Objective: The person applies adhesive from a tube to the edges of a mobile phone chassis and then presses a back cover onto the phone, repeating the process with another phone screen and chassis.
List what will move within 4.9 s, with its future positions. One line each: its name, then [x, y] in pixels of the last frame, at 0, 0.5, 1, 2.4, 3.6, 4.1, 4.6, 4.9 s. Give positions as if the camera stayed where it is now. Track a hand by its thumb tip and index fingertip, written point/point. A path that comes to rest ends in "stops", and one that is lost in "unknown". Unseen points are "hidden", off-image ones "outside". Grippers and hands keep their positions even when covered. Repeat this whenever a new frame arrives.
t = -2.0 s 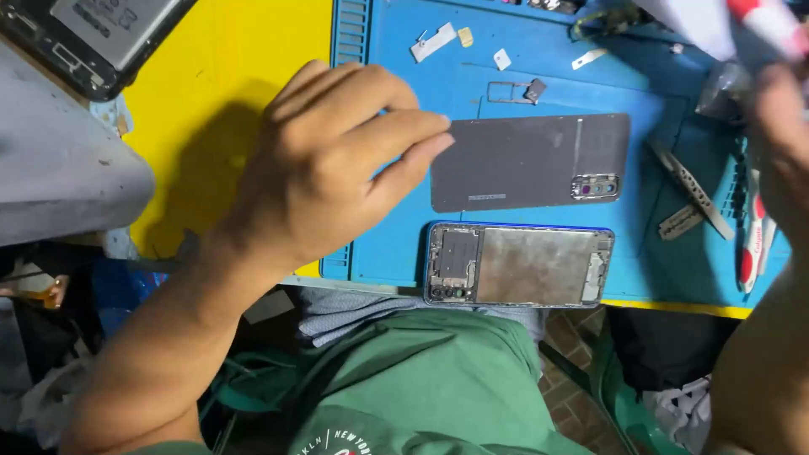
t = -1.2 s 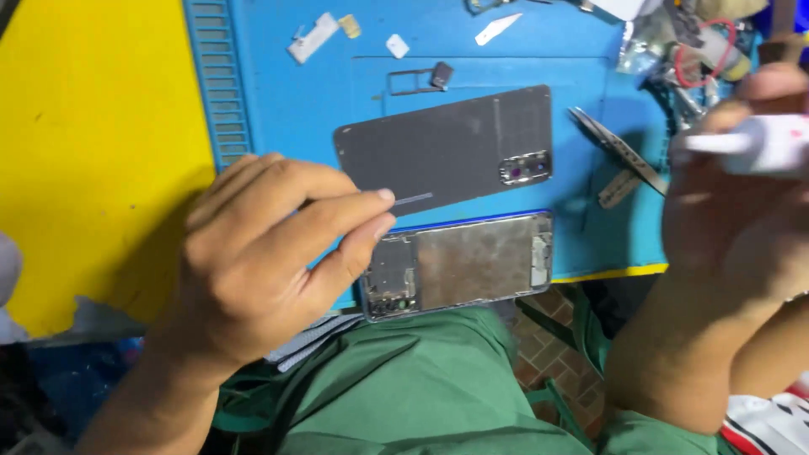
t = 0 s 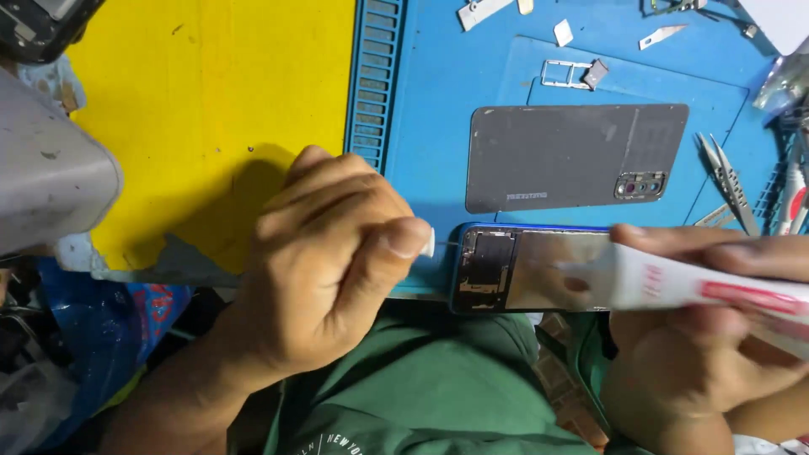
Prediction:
red and white glue tube: [708, 288] [638, 265] [628, 263] [605, 317] [614, 317] [629, 316] [639, 334] [646, 338]
white glue cap with pin: [426, 240] [445, 243] [443, 235] [445, 229] [423, 220] [392, 220] [334, 230] [299, 228]
left hand: [412, 234]/[396, 261] [457, 251]/[452, 228] [454, 243]/[448, 220] [452, 233]/[451, 213] [426, 215]/[425, 216] [388, 208]/[413, 198] [308, 226]/[355, 212] [282, 240]/[341, 221]
right hand: [712, 311]/[718, 262] [559, 251]/[573, 235] [555, 258]/[561, 257] [554, 333]/[537, 276] [569, 328]/[542, 310] [589, 326]/[572, 296] [603, 327]/[568, 287] [626, 311]/[563, 286]

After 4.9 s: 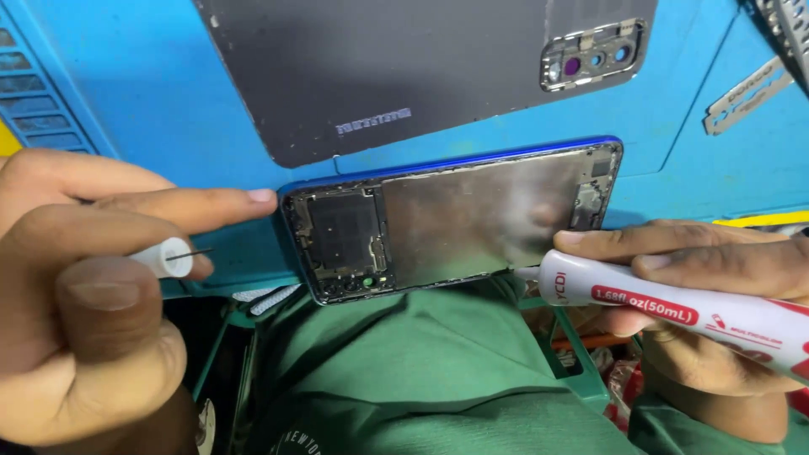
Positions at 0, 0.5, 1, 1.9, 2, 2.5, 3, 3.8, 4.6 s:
red and white glue tube: [683, 311] [702, 321] [725, 318] [767, 296] [777, 294] [795, 279] [791, 284] [778, 328] [699, 375]
white glue cap with pin: [164, 259] [98, 275] [66, 284] [57, 322] [61, 327] [87, 346] [118, 361] [162, 393] [195, 433]
left hand: [143, 280]/[229, 232] [80, 298]/[147, 268] [45, 271]/[108, 285] [97, 321]/[118, 321] [119, 356]/[130, 323] [136, 339]/[190, 316] [161, 373]/[212, 280] [118, 394]/[185, 359] outside/[233, 391]
right hand: [657, 274]/[569, 244] [665, 307]/[607, 259] [693, 267]/[636, 306] [668, 303]/[691, 250] [672, 300]/[713, 244] [695, 290]/[728, 223] [746, 316]/[703, 239] [700, 332]/[678, 254] [626, 382]/[614, 286]

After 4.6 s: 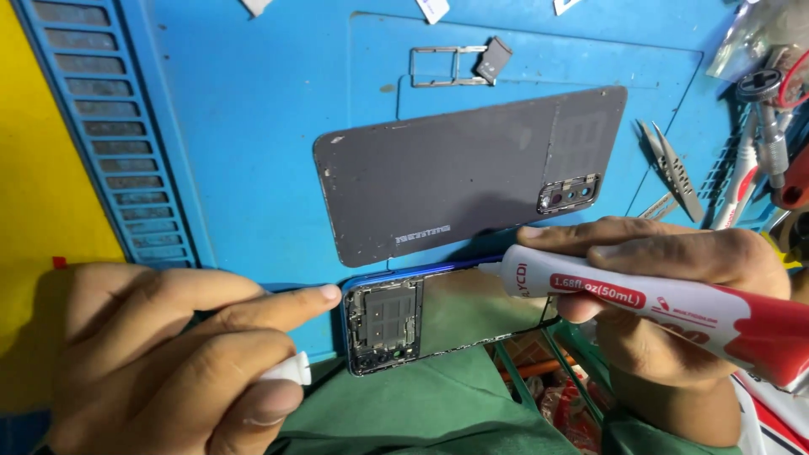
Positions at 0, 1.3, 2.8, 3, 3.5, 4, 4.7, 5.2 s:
red and white glue tube: [651, 307] [567, 331] [510, 400] [504, 403] [527, 387] [567, 373] [760, 262] outside
white glue cap with pin: [289, 370] [286, 398] [284, 397] [281, 390] [279, 363] [268, 358] outside outside
left hand: [273, 373]/[298, 348] [307, 433]/[294, 381] [316, 413]/[290, 375] [313, 405]/[287, 372] [304, 386]/[287, 348] [284, 376]/[284, 333] outside/[284, 403] outside
right hand: [604, 322]/[590, 254] [541, 335]/[515, 268] [443, 407]/[421, 350] [435, 408]/[411, 358] [463, 385]/[453, 333] [506, 369]/[478, 335] [782, 300]/[758, 241] outside

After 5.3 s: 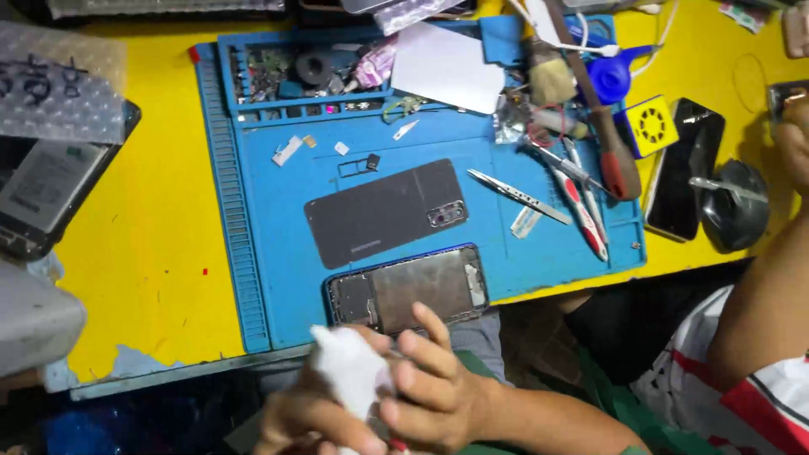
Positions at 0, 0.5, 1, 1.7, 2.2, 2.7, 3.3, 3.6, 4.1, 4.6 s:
red and white glue tube: [356, 385] [343, 347] [357, 370] [359, 374] [351, 371] [328, 347] [187, 238] [181, 246] stops
white glue cap with pin: [330, 385] [388, 393] [452, 329] [447, 340] [405, 352] [382, 318] [250, 197] [254, 191] stops
phone back cover, glossy blue with gray inside: [387, 214] [387, 214] [387, 214] [387, 214] [387, 214] [387, 214] [365, 259] [406, 210] [424, 326] [475, 303]
left hand: [334, 441]/[372, 450] [395, 398]/[394, 367] [404, 399]/[358, 426] [401, 401]/[355, 430] [382, 400]/[329, 428] [339, 372]/[295, 394] [194, 258]/[195, 260] [287, 320]/[252, 274] [379, 351]/[388, 336] [334, 325]/[333, 314]
right hand: [407, 445]/[389, 406] [426, 419]/[402, 393] [458, 348]/[454, 328] [449, 359]/[443, 339] [405, 386]/[410, 360] [368, 342]/[401, 342] [351, 280]/[331, 233] [396, 229]/[420, 192] [493, 394]/[466, 322] [491, 351]/[472, 296]

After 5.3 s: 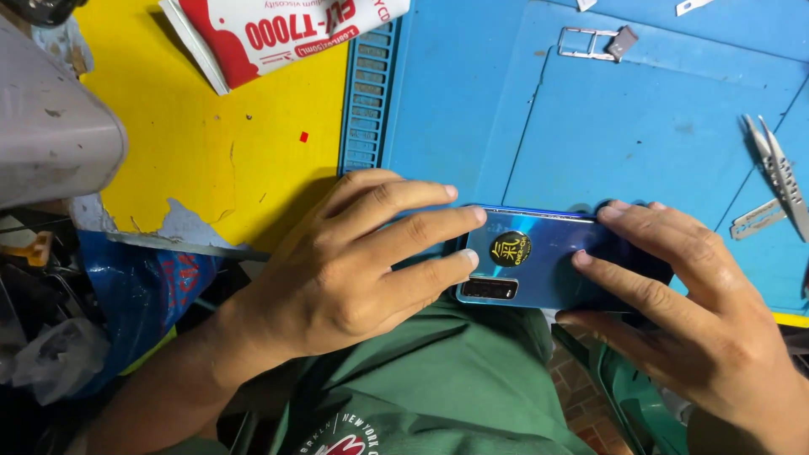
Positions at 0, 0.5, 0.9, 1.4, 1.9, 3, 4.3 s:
phone back cover, glossy blue with gray inside: [562, 262] [555, 258] [553, 257] [548, 250] [543, 247] [561, 246] [557, 265]
left hand: [465, 261]/[469, 260] [462, 254]/[456, 259] [462, 249]/[456, 255] [477, 268]/[458, 247] [480, 270]/[461, 242] [534, 273]/[559, 252] [565, 305]/[583, 245]
right hand: [580, 323]/[583, 256] [567, 316]/[577, 252] [564, 312]/[575, 252] [557, 309]/[568, 246] [580, 314]/[596, 254] [627, 305]/[623, 295] [602, 337]/[638, 276]

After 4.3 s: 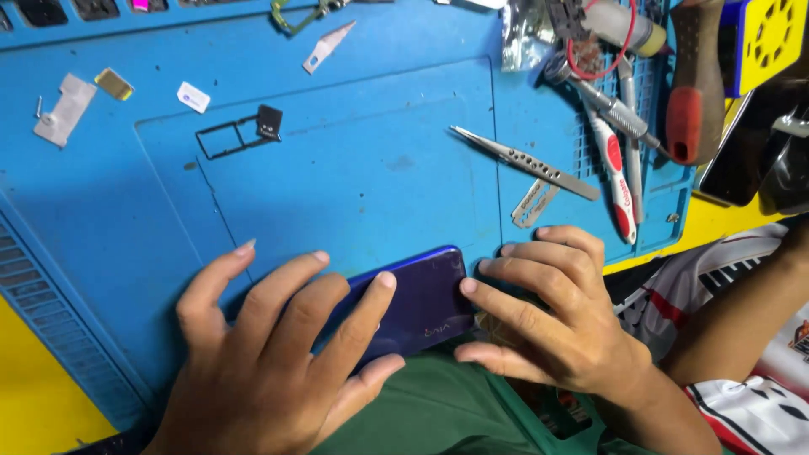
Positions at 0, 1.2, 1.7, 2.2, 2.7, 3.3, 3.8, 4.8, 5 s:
phone back cover, glossy blue with gray inside: [379, 310] [379, 328] [375, 327] [359, 328] [359, 325] [355, 321] [349, 311] [339, 387] hidden
blue-edged phone chassis: [379, 310] [379, 310] [379, 310] [379, 310] [379, 310] [379, 310] [358, 304] [340, 367] [294, 327]
left hand: [405, 344]/[384, 287] [410, 359]/[387, 299] [333, 374]/[311, 338] [269, 395]/[229, 359] [269, 398]/[224, 375] [274, 388]/[252, 365] [267, 393]/[279, 370] [261, 417]/[226, 387] [261, 410]/[245, 308]
right hand: [458, 356]/[467, 284] [441, 365]/[460, 274] [440, 346]/[442, 285] [433, 339]/[406, 317] [426, 347]/[401, 312] [408, 340]/[393, 313] [394, 331]/[388, 304] [409, 383]/[394, 354] [369, 356]/[367, 328]

